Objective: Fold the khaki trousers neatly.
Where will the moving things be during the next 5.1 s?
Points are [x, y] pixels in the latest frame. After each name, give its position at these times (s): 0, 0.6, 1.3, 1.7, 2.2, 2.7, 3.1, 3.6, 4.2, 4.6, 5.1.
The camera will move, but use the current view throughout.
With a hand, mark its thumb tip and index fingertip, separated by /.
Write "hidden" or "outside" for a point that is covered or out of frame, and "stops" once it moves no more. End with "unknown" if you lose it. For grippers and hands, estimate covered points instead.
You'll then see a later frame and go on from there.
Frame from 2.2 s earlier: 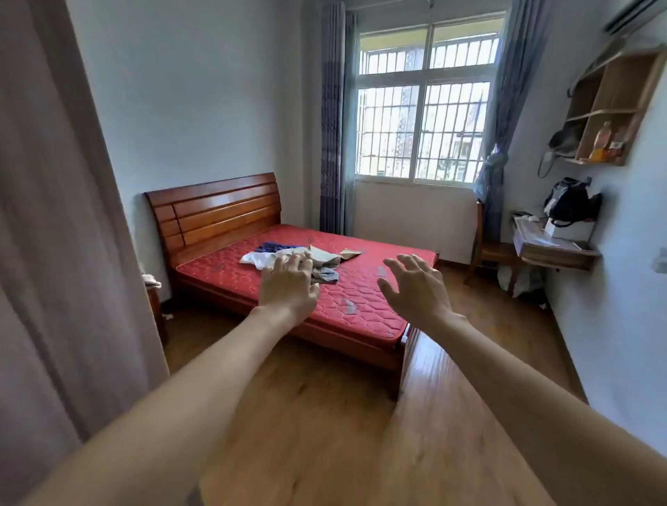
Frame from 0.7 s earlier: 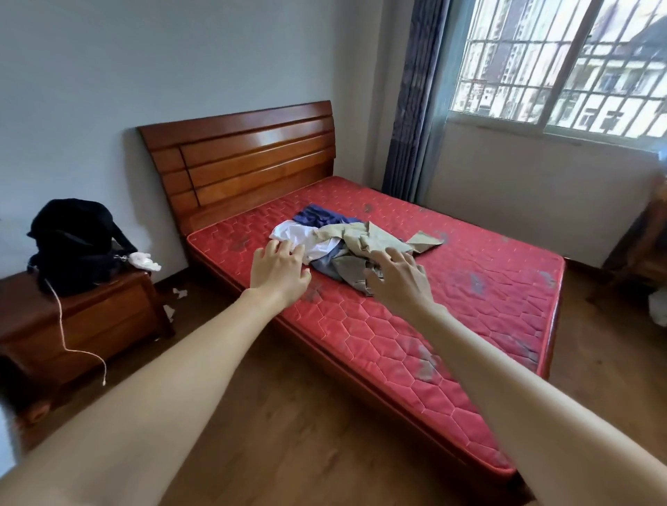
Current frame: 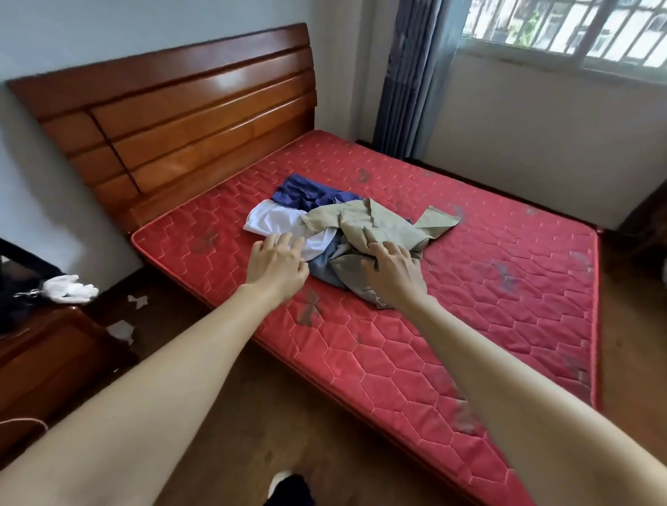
khaki trousers: [367, 221] [367, 221] [367, 221] [378, 232] [379, 227] [360, 271] [353, 315] [353, 315] [360, 309] [355, 294] [334, 213]
left hand: [304, 259]/[299, 238] [328, 224]/[332, 210] [350, 223]/[364, 210] [349, 240]/[365, 229] [350, 222]/[356, 222] [328, 274]/[331, 276] [295, 370]/[302, 361] [316, 332]/[318, 315] [296, 331]/[288, 324] [287, 312]/[288, 314] [290, 141]/[300, 142]
right hand: [364, 258]/[371, 242] [365, 233]/[374, 226] [368, 237]/[382, 228] [366, 251]/[377, 241] [381, 241]/[379, 235] [355, 294]/[354, 292] [327, 399]/[334, 384] [313, 360]/[329, 343] [313, 322]/[310, 306] [322, 306]/[321, 308] [353, 163]/[360, 167]

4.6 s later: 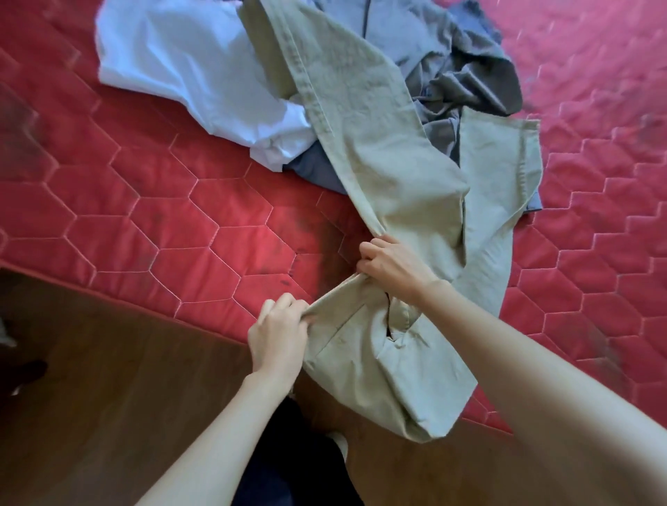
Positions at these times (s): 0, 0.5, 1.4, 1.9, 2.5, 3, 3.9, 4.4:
khaki trousers: [417, 214] outside outside outside outside hidden outside hidden

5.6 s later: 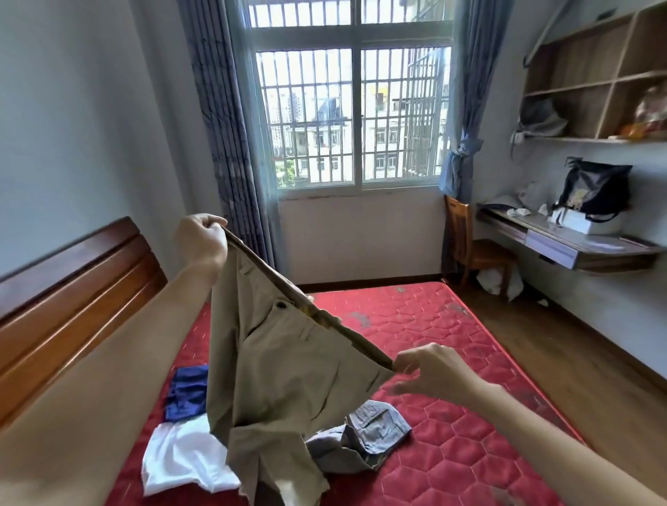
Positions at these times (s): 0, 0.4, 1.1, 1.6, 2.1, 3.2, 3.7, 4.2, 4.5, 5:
khaki trousers: [281, 391] [298, 385] [347, 374] [359, 402] [356, 423] outside outside outside [360, 449] [366, 436]
left hand: [208, 227]/[227, 222] [210, 252]/[219, 241] [220, 277]/[223, 273] [321, 294]/[326, 302] [333, 286]/[337, 293] [336, 463]/[342, 446] outside/[332, 492] [303, 465]/[301, 445] [286, 332]/[286, 330] [319, 306]/[326, 313]
right hand: [388, 391]/[393, 372] [417, 298]/[420, 298] [430, 220]/[426, 217] [357, 285]/[358, 282] [350, 292]/[330, 280] [384, 398]/[373, 398] [412, 502]/[409, 477] [376, 448]/[376, 453] [362, 321]/[357, 328] [406, 304]/[405, 307]

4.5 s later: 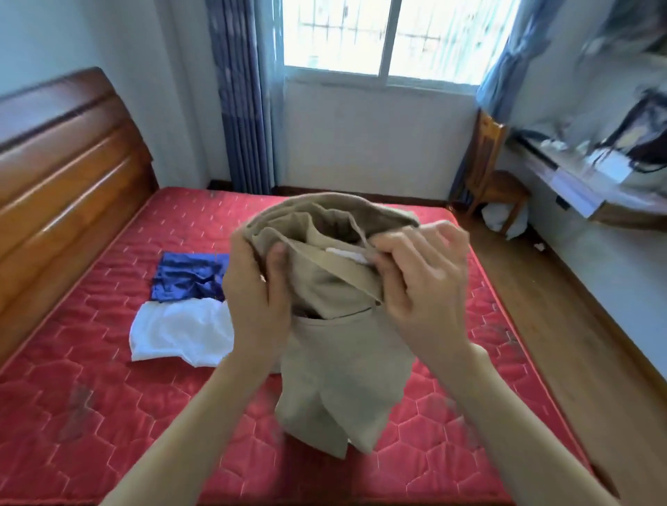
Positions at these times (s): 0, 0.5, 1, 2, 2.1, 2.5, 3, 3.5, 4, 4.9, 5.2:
khaki trousers: [339, 360] [347, 349] [392, 324] [494, 353] [473, 365] [431, 353] [413, 388] [417, 401] [417, 401] [426, 374] [425, 376]
left hand: [275, 241]/[274, 238] [322, 214]/[330, 225] [485, 110]/[486, 123] [507, 230]/[517, 230] [485, 247]/[491, 247] [432, 255]/[436, 258] [399, 284]/[396, 285] [408, 302]/[399, 293] [434, 384]/[426, 377] [463, 407]/[463, 405] [461, 425]/[468, 425]
right hand: [378, 243]/[369, 251] [436, 230]/[433, 233] [606, 220]/[622, 199] [597, 246]/[606, 234] [557, 262]/[566, 250] [475, 263]/[476, 257] [427, 290]/[431, 284] [437, 304]/[442, 297] [463, 384]/[467, 376] [493, 426]/[490, 421] [479, 439]/[474, 423]

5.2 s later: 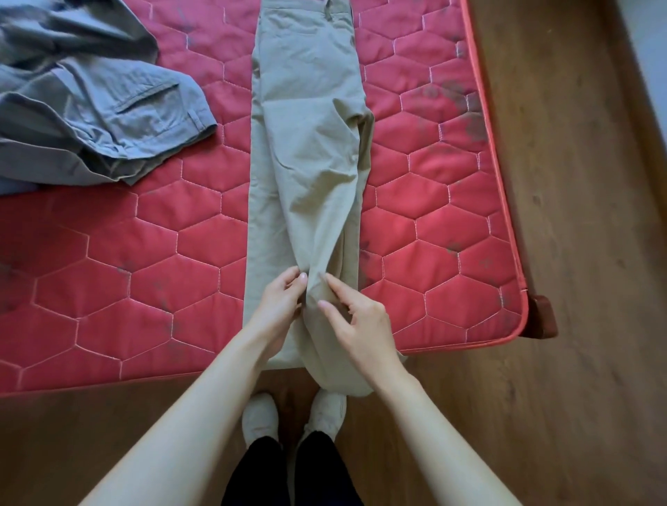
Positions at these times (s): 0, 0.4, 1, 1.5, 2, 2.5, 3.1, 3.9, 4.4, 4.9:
khaki trousers: [310, 188] [310, 186] [308, 186] [309, 197] [299, 212] [301, 219] [306, 202] [309, 196] [307, 193] [311, 188]
left hand: [307, 273]/[323, 270] [304, 271]/[316, 275] [288, 274]/[284, 284] [287, 337]/[300, 347] [224, 343]/[232, 349] [245, 357]/[243, 344] [261, 199]/[257, 191] [268, 112]/[266, 120] [248, 103]/[250, 112] [253, 73]/[250, 75]
right hand: [322, 300]/[323, 271] [339, 297]/[332, 294] [335, 344]/[345, 358] [351, 357]/[343, 350] [334, 362]/[335, 370] [345, 348]/[355, 336] [355, 202]/[358, 198] [367, 135]/[365, 152] [363, 123]/[372, 137] [360, 96]/[362, 106]

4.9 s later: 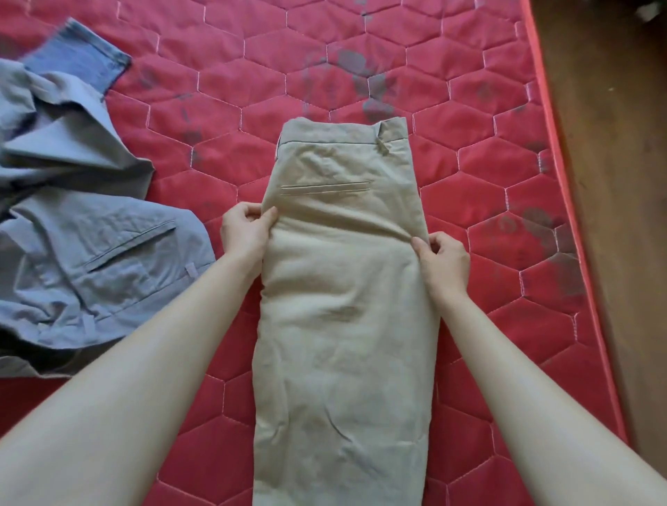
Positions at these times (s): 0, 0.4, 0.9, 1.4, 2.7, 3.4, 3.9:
khaki trousers: [346, 360] [348, 346] [345, 337] [345, 337] [347, 313] [348, 314] [346, 335]
left hand: [275, 206]/[271, 207] [303, 158]/[304, 163] [298, 142]/[297, 115] [320, 147]/[315, 123] [318, 139]/[304, 146] [316, 126]/[308, 127] [369, 225]/[369, 188]
right hand: [417, 238]/[417, 247] [395, 171]/[403, 185] [387, 155]/[398, 125] [355, 174]/[367, 147] [373, 143]/[379, 129] [390, 149]/[399, 124] [454, 251]/[454, 234]

